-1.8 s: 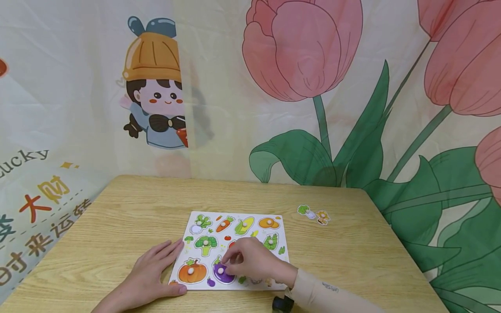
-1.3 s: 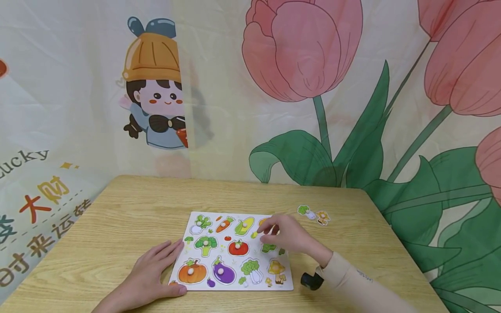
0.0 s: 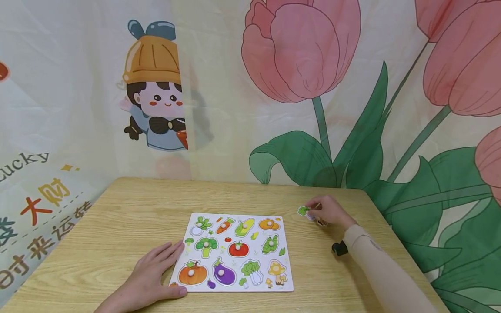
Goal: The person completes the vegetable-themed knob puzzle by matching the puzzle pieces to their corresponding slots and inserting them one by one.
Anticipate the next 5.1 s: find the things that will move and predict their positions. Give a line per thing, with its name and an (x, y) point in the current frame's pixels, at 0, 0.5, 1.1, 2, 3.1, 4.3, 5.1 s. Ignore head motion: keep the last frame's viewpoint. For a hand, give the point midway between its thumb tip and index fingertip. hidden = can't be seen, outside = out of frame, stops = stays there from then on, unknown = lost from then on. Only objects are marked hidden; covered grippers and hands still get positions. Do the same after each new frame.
green and white cabbage puzzle piece: (307, 214) (307, 213) (303, 213) (278, 242) (253, 270) stops
right hand: (293, 208) (293, 210) (289, 211) (266, 239) (242, 267) (239, 270) (272, 235)

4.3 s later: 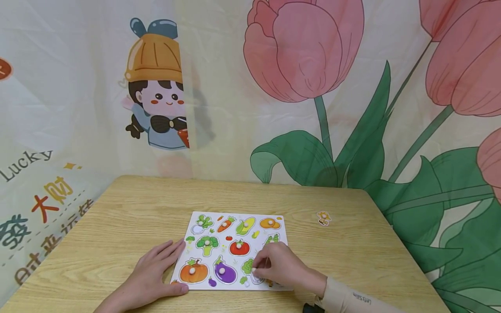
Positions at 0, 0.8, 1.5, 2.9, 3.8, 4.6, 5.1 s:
orange mushroom puzzle piece: (323, 217) (323, 217) (324, 218) (313, 223) (292, 249) (279, 269) (278, 270)
right hand: (240, 269) (273, 234) (309, 214) (300, 219) (277, 245) (266, 263) (264, 265)

